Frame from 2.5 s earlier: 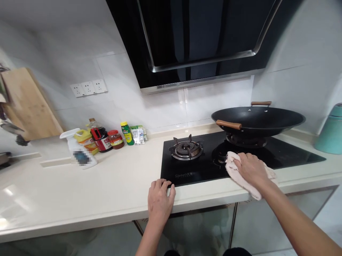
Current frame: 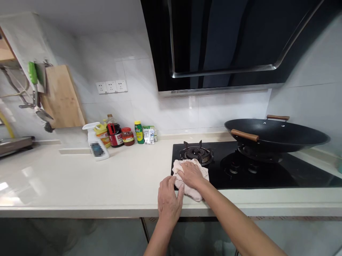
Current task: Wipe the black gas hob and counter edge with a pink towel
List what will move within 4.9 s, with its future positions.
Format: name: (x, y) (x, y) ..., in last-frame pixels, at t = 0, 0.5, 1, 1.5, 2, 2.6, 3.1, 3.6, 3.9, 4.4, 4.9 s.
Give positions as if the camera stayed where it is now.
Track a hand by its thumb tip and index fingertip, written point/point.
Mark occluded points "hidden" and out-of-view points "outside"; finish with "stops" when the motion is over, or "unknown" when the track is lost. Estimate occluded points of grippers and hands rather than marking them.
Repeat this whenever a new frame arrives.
pink towel: (190, 178) (193, 194) (219, 192) (215, 184) (214, 179) (218, 183) (221, 185) (222, 181) (219, 176) (226, 189) (218, 177)
left hand: (181, 185)/(177, 178) (179, 186)/(176, 179) (182, 187)/(182, 186) stops
right hand: (180, 171)/(180, 167) (182, 192)/(177, 182) (210, 180)/(208, 176) (205, 173)/(205, 166) (203, 170)/(204, 163) (210, 172)/(209, 165) (212, 174)/(210, 168) (213, 169)/(214, 164) (211, 165)/(210, 163) (217, 179)/(216, 171) (208, 167)/(208, 162)

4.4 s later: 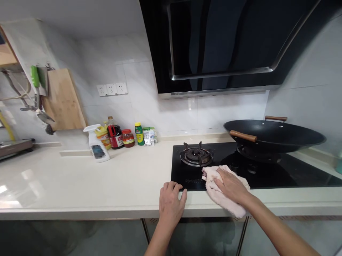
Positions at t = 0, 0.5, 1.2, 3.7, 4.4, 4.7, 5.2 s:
pink towel: (226, 189) (217, 178) (234, 194) (267, 197) (266, 197) (235, 197) (212, 181)
right hand: (217, 179)/(216, 171) (208, 168)/(207, 163) (223, 180)/(220, 174) (255, 181)/(253, 175) (255, 182)/(253, 176) (227, 184)/(223, 176) (202, 170)/(205, 164)

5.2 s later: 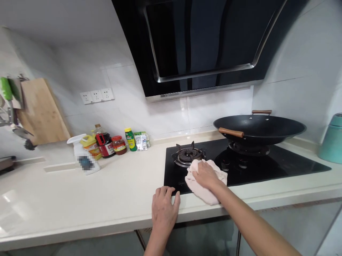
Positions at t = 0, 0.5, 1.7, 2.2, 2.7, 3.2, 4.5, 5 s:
pink towel: (205, 181) (187, 198) (259, 191) (186, 194) (183, 195) (197, 185) (213, 187) (180, 188)
left hand: (176, 192)/(174, 189) (171, 190)/(169, 187) (176, 191)/(174, 190) (168, 189)/(167, 183) (158, 188)/(160, 184) (171, 189)/(170, 188) (224, 190)/(217, 174) (182, 182)/(180, 172)
right hand: (195, 171)/(197, 164) (174, 193)/(172, 184) (248, 183)/(247, 175) (173, 189)/(173, 178) (179, 179)/(175, 176) (214, 175)/(209, 171) (248, 195)/(243, 186) (247, 195)/(242, 186)

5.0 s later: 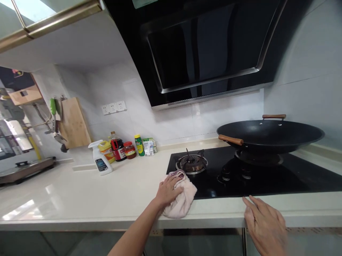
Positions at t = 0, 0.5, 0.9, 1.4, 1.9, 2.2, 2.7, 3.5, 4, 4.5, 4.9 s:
pink towel: (180, 194) (183, 187) (171, 188) (175, 194) (221, 208) (158, 212) (162, 218) (152, 216) (109, 218) (176, 214) (207, 210)
left hand: (181, 188)/(181, 178) (197, 184)/(186, 174) (174, 184)/(172, 176) (184, 195)/(179, 185) (238, 232)/(232, 206) (161, 230)/(161, 204) (170, 233)/(167, 208) (155, 234)/(154, 214) (111, 232)/(115, 212) (180, 232)/(182, 208) (219, 233)/(217, 208)
right hand: (248, 210)/(244, 199) (249, 209)/(244, 199) (249, 209)/(245, 200) (249, 208)/(244, 198) (251, 211)/(246, 202) (251, 210)/(246, 201) (250, 209)/(246, 201) (254, 214)/(248, 202) (252, 212)/(247, 201) (252, 210)/(247, 201) (230, 234)/(224, 213)

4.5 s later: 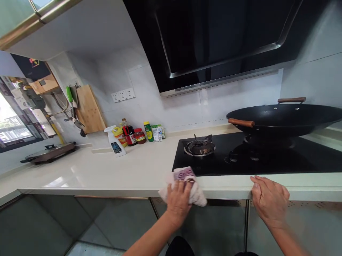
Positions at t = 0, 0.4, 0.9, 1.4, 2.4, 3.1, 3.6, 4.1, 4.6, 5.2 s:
pink towel: (184, 187) (212, 185) (213, 191) (207, 187) (208, 187) (274, 185) (286, 187) (227, 169) (245, 167) (299, 162)
left hand: (188, 201)/(190, 182) (223, 202)/(223, 182) (179, 174)/(180, 167) (174, 172)/(175, 171) stops
right hand: (256, 185)/(251, 178) (234, 200)/(229, 184) (204, 205)/(202, 181) (205, 189)/(197, 182) (197, 186)/(195, 183) (270, 196)/(264, 181) (283, 197)/(271, 183) (214, 175)/(211, 167) (250, 171)/(245, 169) (301, 150)/(304, 154)

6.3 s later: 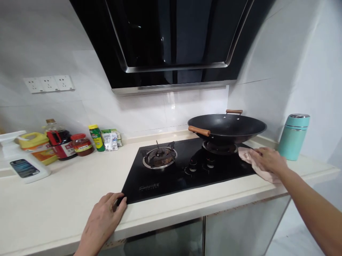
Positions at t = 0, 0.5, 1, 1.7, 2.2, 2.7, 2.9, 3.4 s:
pink towel: hidden (237, 177) (157, 194) (175, 173) (183, 158) (161, 183) (143, 203) (171, 196)
left hand: (126, 199)/(124, 197) (126, 199)/(125, 196) (122, 198)/(124, 197) (122, 201)/(125, 199) (123, 201)/(126, 200) (123, 202)/(126, 201) (119, 199)/(124, 198) (119, 197)/(120, 194)

